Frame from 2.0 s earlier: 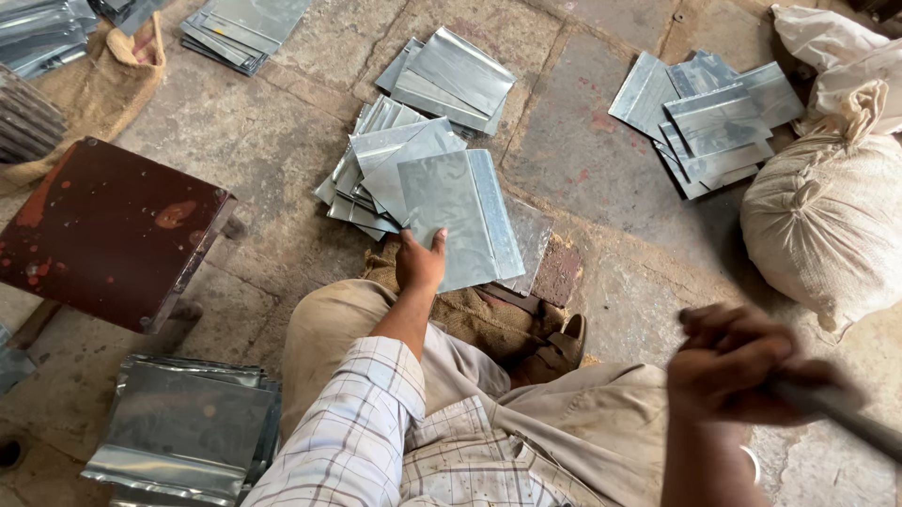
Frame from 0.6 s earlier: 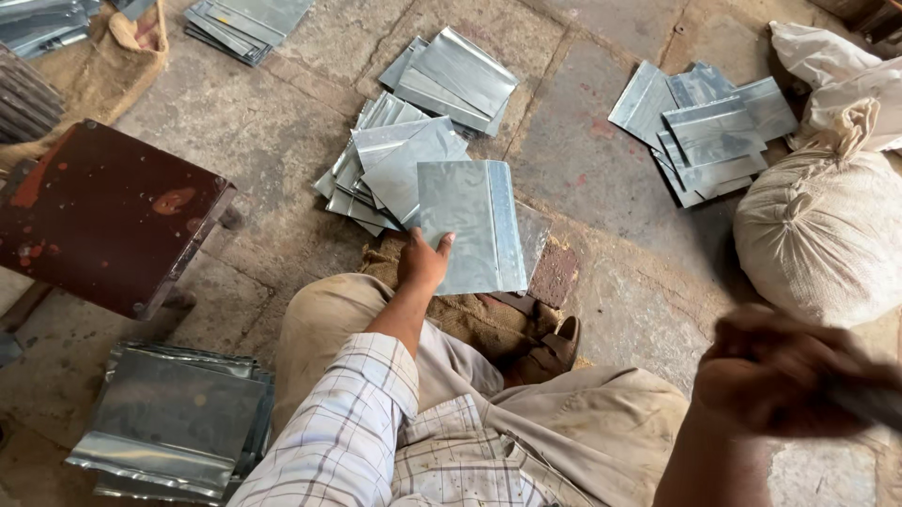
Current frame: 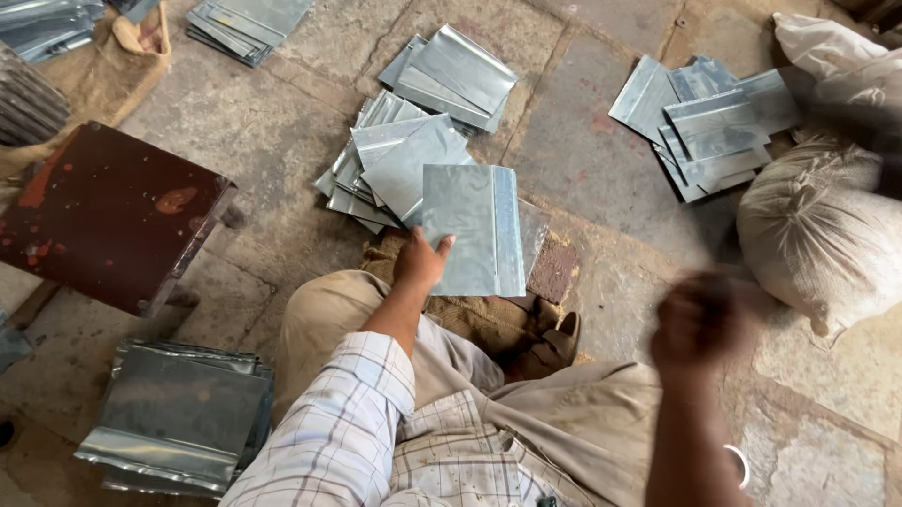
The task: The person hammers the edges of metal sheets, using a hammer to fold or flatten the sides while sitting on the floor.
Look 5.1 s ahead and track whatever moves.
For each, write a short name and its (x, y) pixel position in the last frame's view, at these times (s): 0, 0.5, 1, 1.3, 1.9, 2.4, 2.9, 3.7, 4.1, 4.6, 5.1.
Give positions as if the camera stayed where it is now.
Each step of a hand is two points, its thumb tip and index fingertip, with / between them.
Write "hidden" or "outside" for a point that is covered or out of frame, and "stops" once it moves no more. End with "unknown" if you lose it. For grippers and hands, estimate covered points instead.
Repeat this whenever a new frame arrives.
hammer: (832, 176) (548, 259) (728, 409) (605, 234) (533, 270) (836, 441) (837, 240) (867, 349) (545, 247) (775, 381) (824, 291)
metal sheet with folded edge: (472, 230) (471, 230) (472, 239) (471, 240) (472, 245) (469, 246) (469, 251) (468, 259) stops
left hand: (452, 240)/(418, 233) (454, 239)/(415, 217) (456, 246)/(419, 220) (451, 246)/(412, 214) (457, 251)/(421, 210) (456, 259)/(412, 216) (450, 264)/(414, 220) (448, 270)/(413, 223) stops
right hand: (689, 303)/(697, 304) (552, 325)/(554, 324) (596, 327)/(598, 323) (591, 302)/(592, 300) (548, 334)/(551, 321) (653, 310)/(666, 300) (702, 303)/(706, 309) (752, 307)/(760, 304) (541, 312)/(553, 310) (617, 290)/(630, 281) (726, 281)/(751, 283)

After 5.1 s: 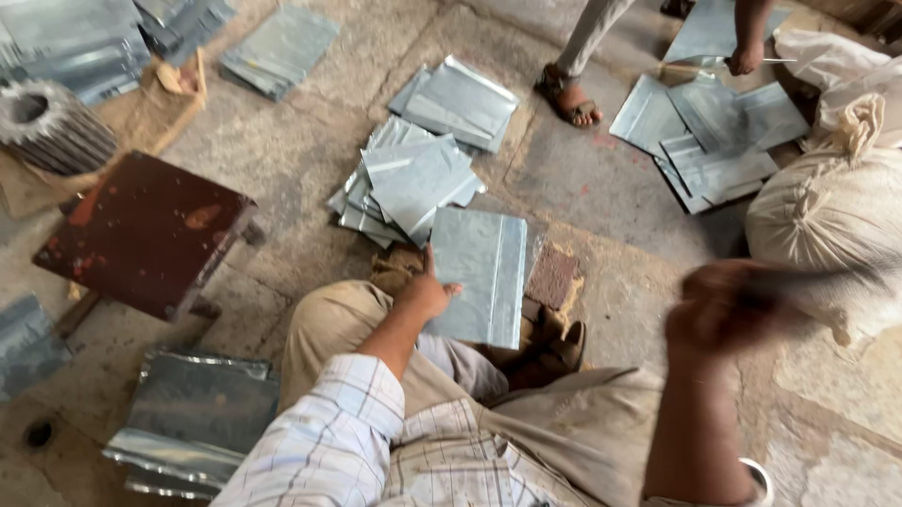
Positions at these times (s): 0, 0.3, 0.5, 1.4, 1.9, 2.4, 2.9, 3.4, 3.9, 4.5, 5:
hammer: (817, 282) (612, 258) (565, 234) (699, 189) (543, 231) (542, 241) (531, 275) (540, 317) (542, 304) (552, 316) (561, 310)
metal sheet with folded edge: (475, 277) (477, 278) (478, 276) (474, 276) (473, 281) (475, 277) (472, 260) (499, 235) (683, 192) stops
metal sheet with folded edge: (424, 187) (424, 187) (424, 187) (424, 187) (424, 187) (424, 187) (424, 187) (424, 187) (424, 187) (414, 206) (411, 203)
left hand: (457, 288)/(421, 244) (458, 288)/(423, 243) (459, 287)/(421, 242) (457, 287)/(419, 246) (456, 289)/(418, 246) (459, 281)/(413, 243) (450, 270)/(409, 246) (451, 235)/(448, 228) (518, 255)/(515, 240) (389, 236)/(390, 255) (399, 234)/(367, 250)
right hand: (721, 278)/(744, 278) (560, 301)/(571, 296) (568, 297)/(576, 292) (628, 261)/(634, 259) (557, 297)/(565, 278) (555, 296)/(562, 284) (548, 333)/(554, 318) (531, 357)/(532, 354) (529, 359)/(532, 350) (533, 373)/(534, 371) (537, 372)/(539, 365)

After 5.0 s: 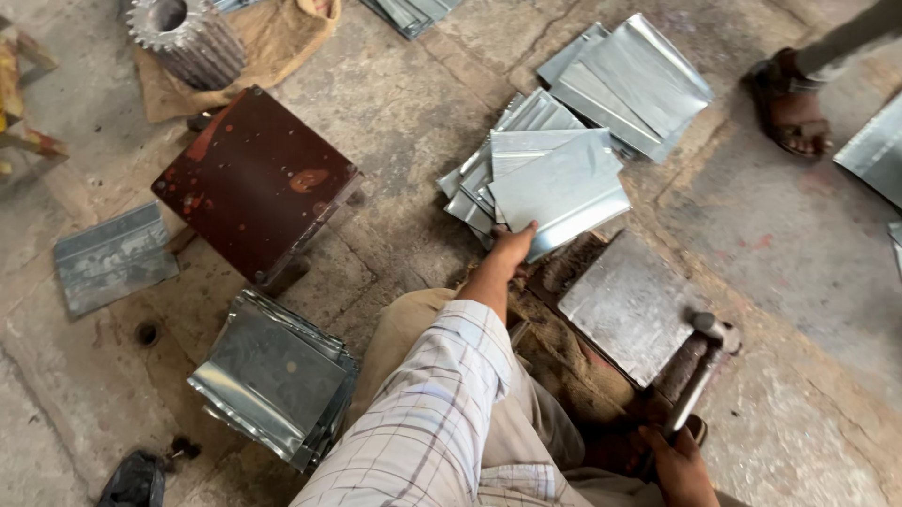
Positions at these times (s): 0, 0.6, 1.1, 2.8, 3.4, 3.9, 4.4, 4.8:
hammer: (700, 373) (708, 369) (708, 358) (752, 399) (803, 422) outside (803, 385) outside
metal sheet with folded edge: (561, 193) (565, 181) (598, 241) (597, 262) (595, 253) (592, 253) (591, 250) (599, 255)
left hand: (536, 224)/(495, 226) (536, 197)/(531, 206) (565, 269)/(568, 276) (571, 261)/(557, 260) (569, 256)/(546, 225) (566, 255)/(543, 217) (565, 251)/(540, 217) (570, 257)/(548, 222)
right hand: (644, 429)/(647, 420) (662, 419)/(665, 418) (662, 404)/(663, 404) (710, 448)/(715, 446) (687, 443)/(706, 441) outside (762, 467)/(766, 462) (761, 482)/(777, 492)

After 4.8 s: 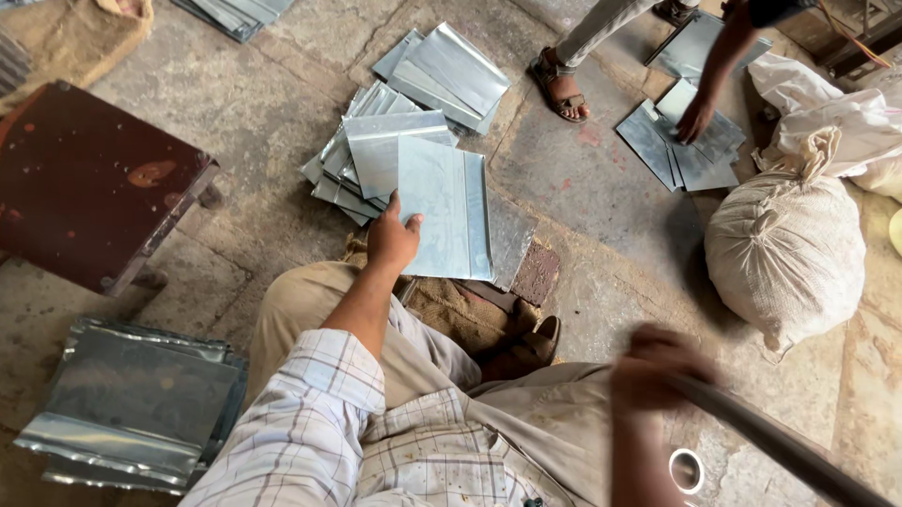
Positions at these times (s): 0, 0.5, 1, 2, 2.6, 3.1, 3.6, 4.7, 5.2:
hammer: (775, 444) (833, 328) (550, 272) (807, 303) (609, 244) (618, 300) (814, 316) (529, 263) (794, 326)
metal sheet with folded edge: (443, 208) (445, 217) (445, 218) (443, 228) (444, 234) (442, 237) (447, 251) (449, 259) (453, 265)
left hand: (419, 217)/(391, 191) (419, 220)/(393, 196) (417, 222)/(395, 198) (415, 228)/(396, 205) (414, 231)/(402, 211) (407, 226)/(390, 216) (423, 237)/(401, 219) (432, 262)/(405, 209) (429, 264)/(406, 213)
right hand: (592, 335)/(603, 340) (786, 327)/(786, 327) (545, 334)/(549, 333) (722, 329)/(723, 331) (573, 319)/(573, 314) (564, 284)/(561, 275) (747, 321)/(735, 289) (537, 290)/(535, 297) (708, 294)/(690, 275)

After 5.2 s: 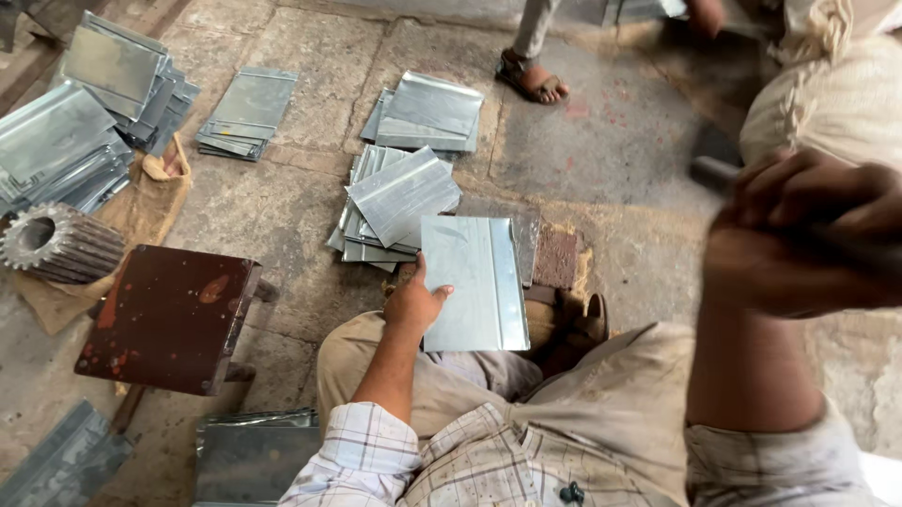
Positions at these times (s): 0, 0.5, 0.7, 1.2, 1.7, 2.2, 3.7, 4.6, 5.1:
hammer: (803, 225) (619, 155) (849, 159) (573, 185) (545, 235) (553, 174) (556, 223) (588, 294) (589, 291)
metal sheet with folded edge: (474, 283) (475, 283) (475, 283) (472, 283) (472, 282) (472, 282) (473, 278) (485, 207) (466, 263)
left hand: (451, 290)/(417, 253) (450, 287)/(419, 251) (449, 287)/(419, 250) (447, 290)/(416, 253) (447, 284)/(417, 247) (447, 284)/(418, 248) (442, 288)/(431, 287) (446, 247)/(446, 238) (425, 274)/(416, 273)
right hand: (698, 225)/(678, 213) (637, 212)/(619, 230) (811, 206)/(759, 185) (585, 230)/(580, 236) (561, 250)/(563, 249) (567, 231)/(570, 222) (561, 251)/(562, 254) (580, 307)/(579, 315) (583, 303)/(582, 314)

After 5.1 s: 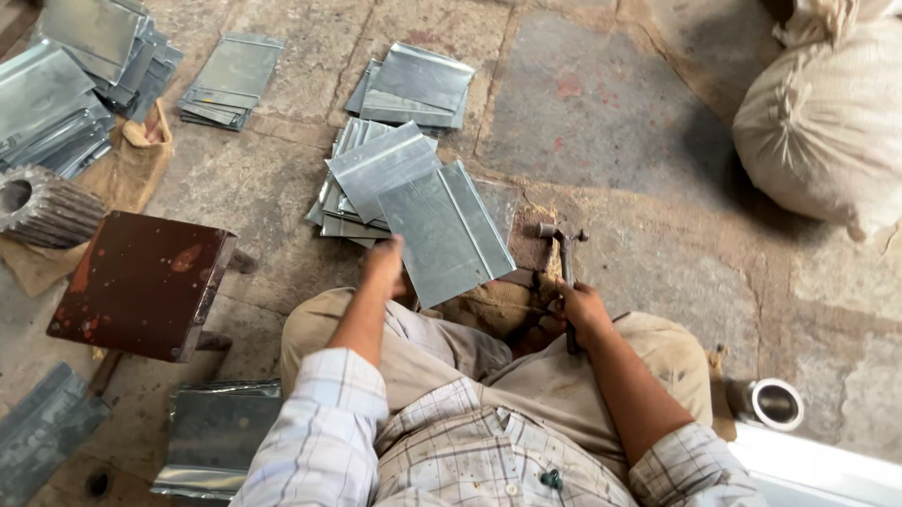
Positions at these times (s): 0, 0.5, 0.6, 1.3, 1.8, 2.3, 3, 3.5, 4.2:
hammer: (567, 268) (788, 180) (795, 236) (586, 133) (553, 229) (638, 213) (616, 225) (679, 144) (727, 192)
metal sheet with folded edge: (445, 234) (417, 217) (419, 215) (419, 209) (417, 206) (423, 207) (420, 205) (426, 208) (430, 208)
left hand: (403, 242)/(395, 242) (397, 235)/(383, 245) (401, 233)/(384, 244) (406, 227)/(392, 239) stops
right hand: (560, 279)/(558, 290) (752, 238)/(736, 248) (810, 237)/(799, 236) (583, 206)/(582, 214) (560, 260)/(559, 260) (572, 259)/(573, 249) (566, 256)/(564, 242) (623, 215)/(618, 206) (667, 215)/(659, 199)

